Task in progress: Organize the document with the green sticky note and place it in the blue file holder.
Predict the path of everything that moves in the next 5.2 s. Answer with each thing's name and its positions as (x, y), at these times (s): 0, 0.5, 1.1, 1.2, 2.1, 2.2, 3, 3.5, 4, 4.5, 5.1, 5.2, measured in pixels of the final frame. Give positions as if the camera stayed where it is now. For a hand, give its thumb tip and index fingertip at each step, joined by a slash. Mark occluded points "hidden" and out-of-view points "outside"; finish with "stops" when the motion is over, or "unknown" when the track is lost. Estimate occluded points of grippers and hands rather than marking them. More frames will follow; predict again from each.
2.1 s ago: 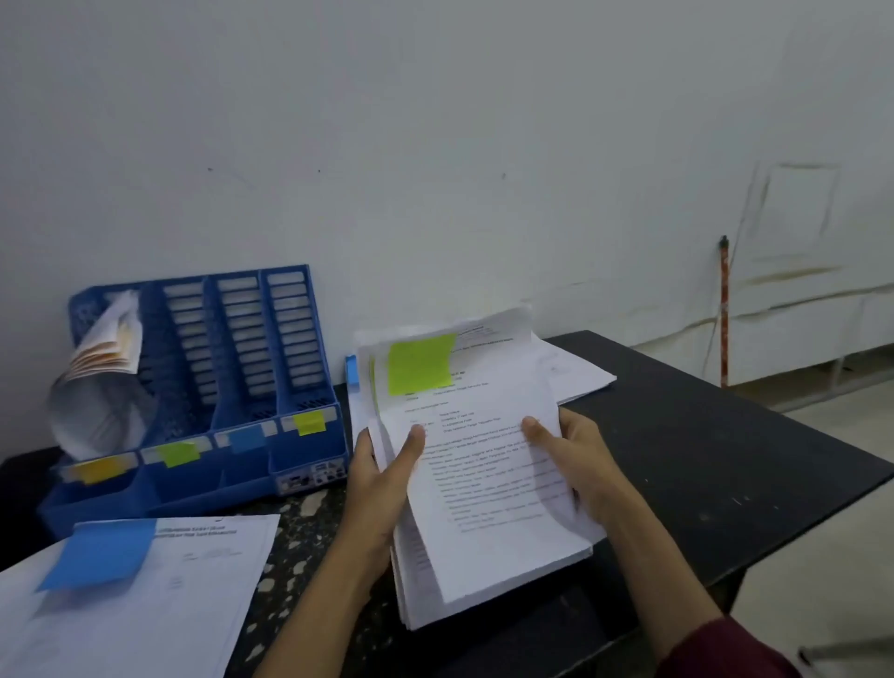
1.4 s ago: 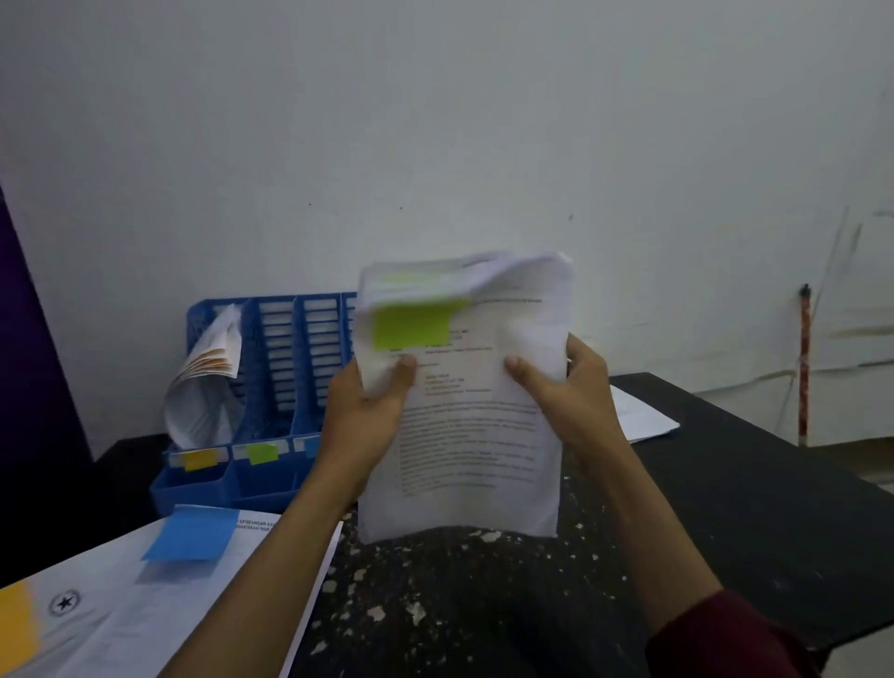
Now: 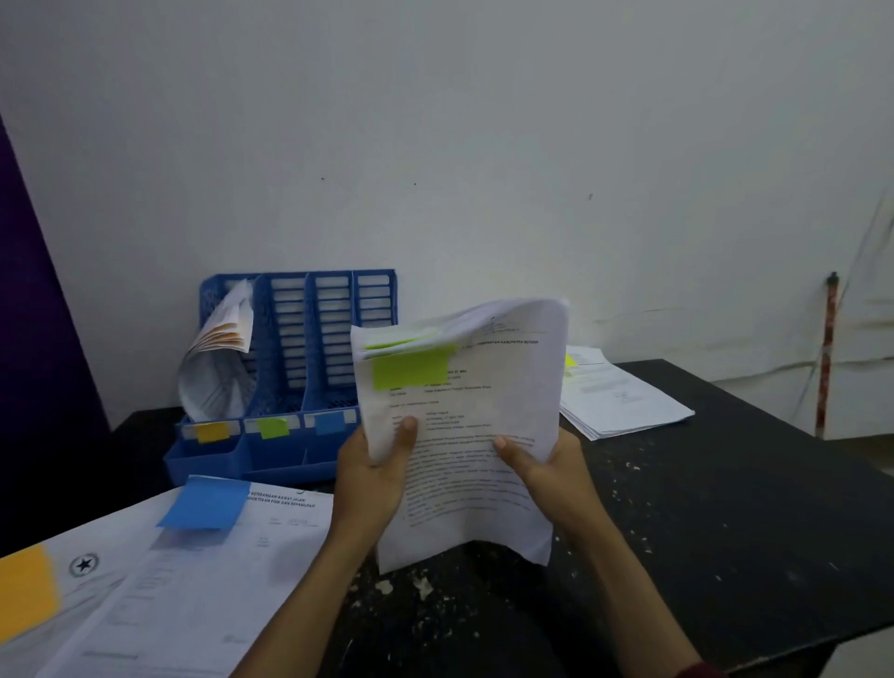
paper stack with green sticky notes: (464, 431) (462, 514) (453, 545) (449, 546) (450, 549) stops
left hand: (413, 415)/(413, 416) (405, 443)/(407, 441) (404, 472)/(408, 467) (405, 473)/(409, 467) (372, 436)/(413, 452) (380, 437)/(414, 448) (430, 483)/(413, 461) (429, 485)/(411, 460) (439, 484)/(416, 459) (401, 439)/(417, 450) (425, 490)/(413, 464) (429, 489)/(413, 463)
right hand: (498, 440)/(502, 426) (493, 507)/(491, 491) (442, 462)/(452, 411) (440, 472)/(450, 424) (443, 455)/(453, 469) (441, 457)/(453, 471) (450, 456)/(449, 459) (452, 457)/(459, 443) (458, 450)/(460, 460) (469, 435)/(460, 472) (456, 458)/(461, 447) (455, 463)/(459, 430)

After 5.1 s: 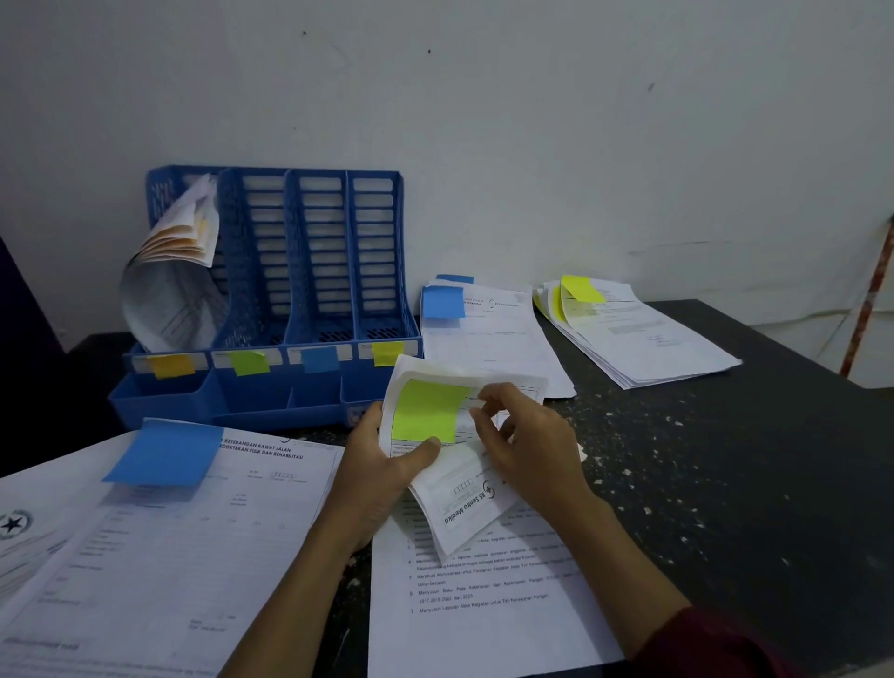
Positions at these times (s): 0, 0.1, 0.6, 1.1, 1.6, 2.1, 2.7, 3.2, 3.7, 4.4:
left hand: (437, 446)/(423, 414) (442, 444)/(423, 413) (445, 444)/(424, 412) (449, 446)/(428, 412) (425, 407)/(429, 404) (429, 428)/(428, 408) (444, 447)/(425, 412) (456, 439)/(430, 407) (430, 419)/(428, 401) (428, 432)/(428, 408)
right hand: (476, 409)/(482, 396) (474, 414)/(480, 375) (476, 408)/(481, 383) (471, 409)/(474, 408) (488, 396)/(469, 421) (505, 388)/(476, 426) (468, 422)/(483, 365) (472, 402)/(487, 396) (503, 385)/(490, 421) (494, 389)/(495, 435)

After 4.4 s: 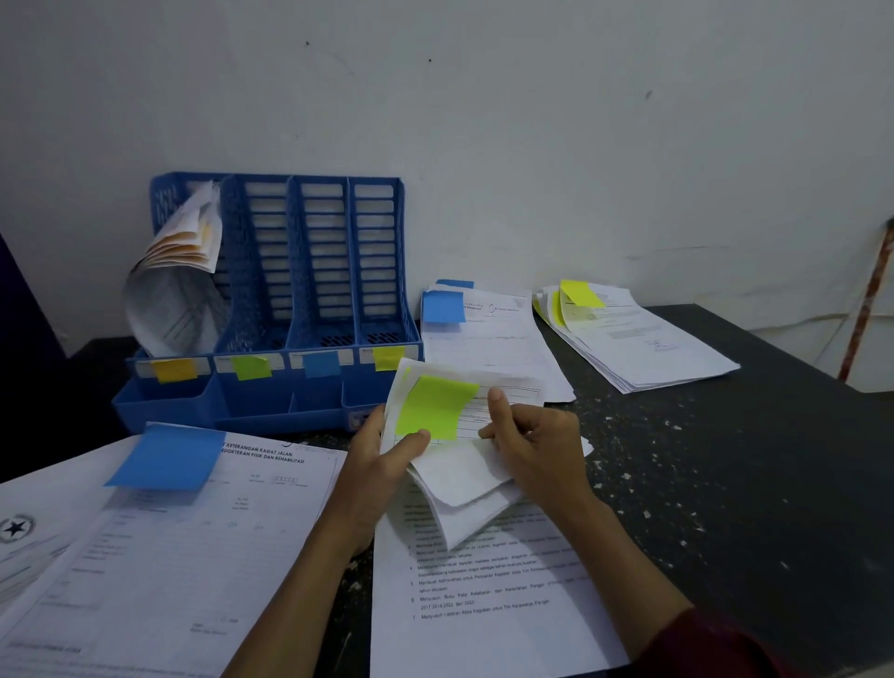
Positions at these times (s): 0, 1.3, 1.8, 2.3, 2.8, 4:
left hand: (428, 436)/(428, 412) (440, 452)/(427, 416) (434, 425)/(428, 406) (436, 439)/(430, 414) (439, 456)/(430, 415) (446, 456)/(430, 416)
right hand: (494, 393)/(494, 439) (483, 407)/(492, 412) (508, 385)/(484, 420) (508, 382)/(475, 433) (486, 404)/(493, 401) (500, 401)/(503, 410)

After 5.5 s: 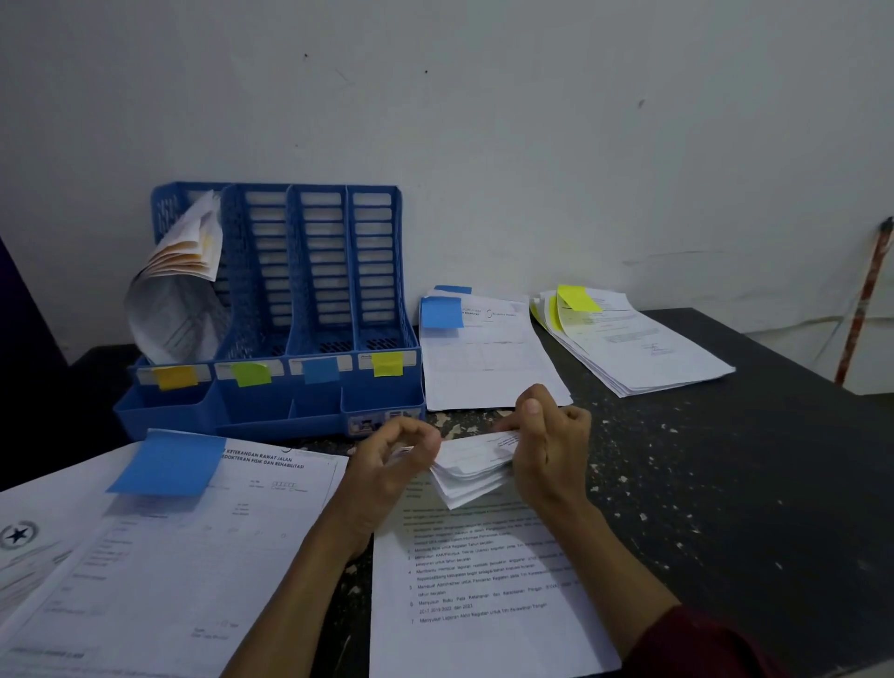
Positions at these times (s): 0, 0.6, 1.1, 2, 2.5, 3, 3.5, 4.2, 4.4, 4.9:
paper stack with green sticky notes: (475, 531) (476, 528) (476, 508) (450, 501) (437, 470) (452, 454) (422, 404) (210, 393) (155, 335) (194, 248)
left hand: (441, 441)/(444, 440) (436, 437)/(451, 433) (411, 420)/(422, 426) (374, 414)/(377, 422) (349, 362)/(370, 387) (368, 344)/(385, 350) (381, 424)/(385, 408) (127, 380)/(131, 375) (71, 337)/(89, 333) (148, 252)/(152, 240)
right hand: (538, 396)/(514, 421) (547, 393)/(510, 409) (526, 379)/(532, 374) (503, 377)/(486, 394) (494, 314)/(482, 341) (481, 288)/(475, 318) (464, 399)/(460, 393) (368, 326)/(374, 312) (348, 388)/(370, 341) (356, 399)/(371, 358)

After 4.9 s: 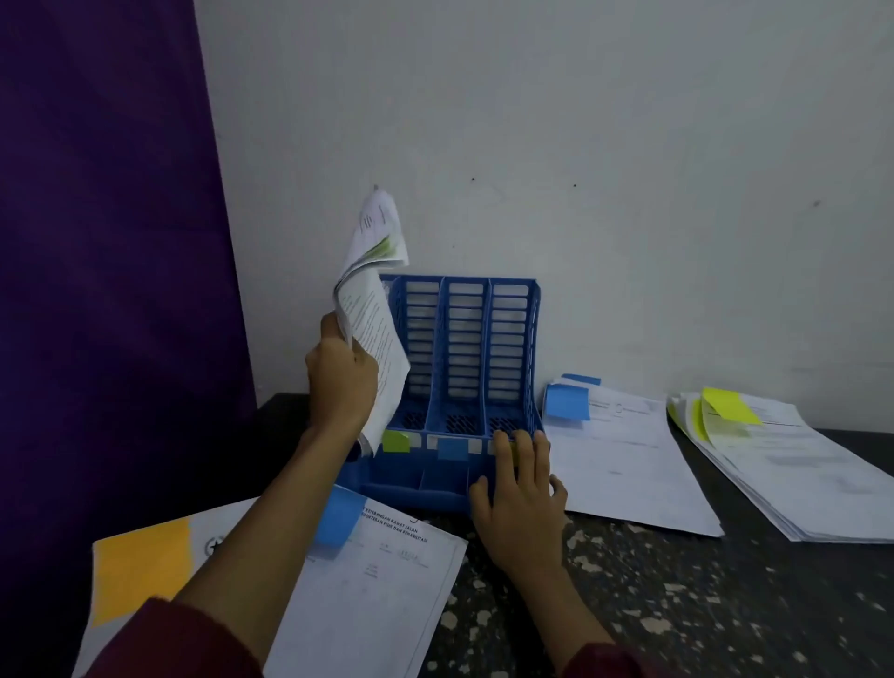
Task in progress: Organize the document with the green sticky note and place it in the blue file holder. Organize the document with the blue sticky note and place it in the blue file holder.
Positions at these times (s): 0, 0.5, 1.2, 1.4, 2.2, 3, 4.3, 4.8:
paper stack with green sticky notes: (374, 335) (402, 325) (412, 358) (411, 361) (395, 370) stops
paper stack with blue sticky notes: (623, 452) (623, 452) (623, 452) (623, 452) (623, 452) (623, 452) (630, 450) (693, 453)
left hand: (345, 337)/(347, 327) (370, 326)/(365, 307) (405, 379)/(407, 387) (408, 387)/(400, 377) (534, 511)/(545, 514) (652, 569)/(616, 503) (644, 560)/(606, 502) (608, 498)/(579, 473)
right hand: (481, 482)/(498, 443) (482, 480)/(500, 434) (481, 480)/(502, 432) (482, 481)/(503, 431) (585, 517)/(591, 489) (703, 507)/(736, 499) (669, 500)/(688, 485) (721, 527)/(752, 521)

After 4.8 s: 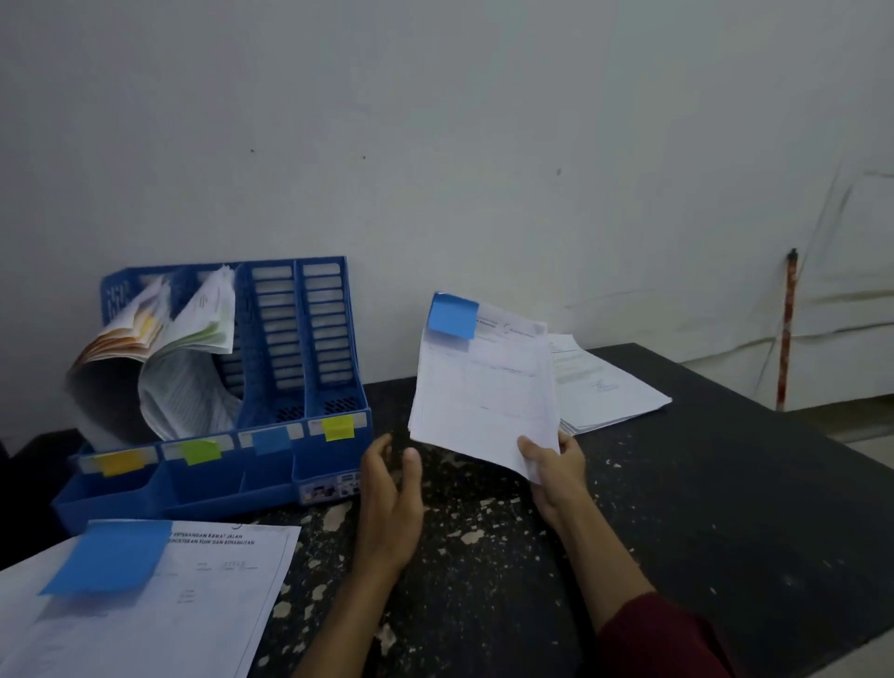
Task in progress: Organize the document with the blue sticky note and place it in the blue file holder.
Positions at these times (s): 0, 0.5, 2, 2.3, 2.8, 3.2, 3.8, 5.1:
paper stack with blue sticky notes: (486, 387) (430, 486) (427, 485) (424, 521) (434, 545) (418, 563) stops
left hand: (416, 443)/(397, 429) (377, 459)/(357, 431) (375, 420)/(368, 412) (365, 443)/(357, 425) (380, 491)/(372, 469) (383, 491)/(374, 465) (384, 489)/(370, 465) (396, 506)/(368, 463)
right hand: (517, 442)/(540, 430) (505, 537)/(503, 493) (470, 447)/(471, 427) (463, 488)/(457, 467) (462, 532)/(466, 496) (421, 459)/(435, 399) (421, 468)/(429, 459) (428, 468)/(434, 422)

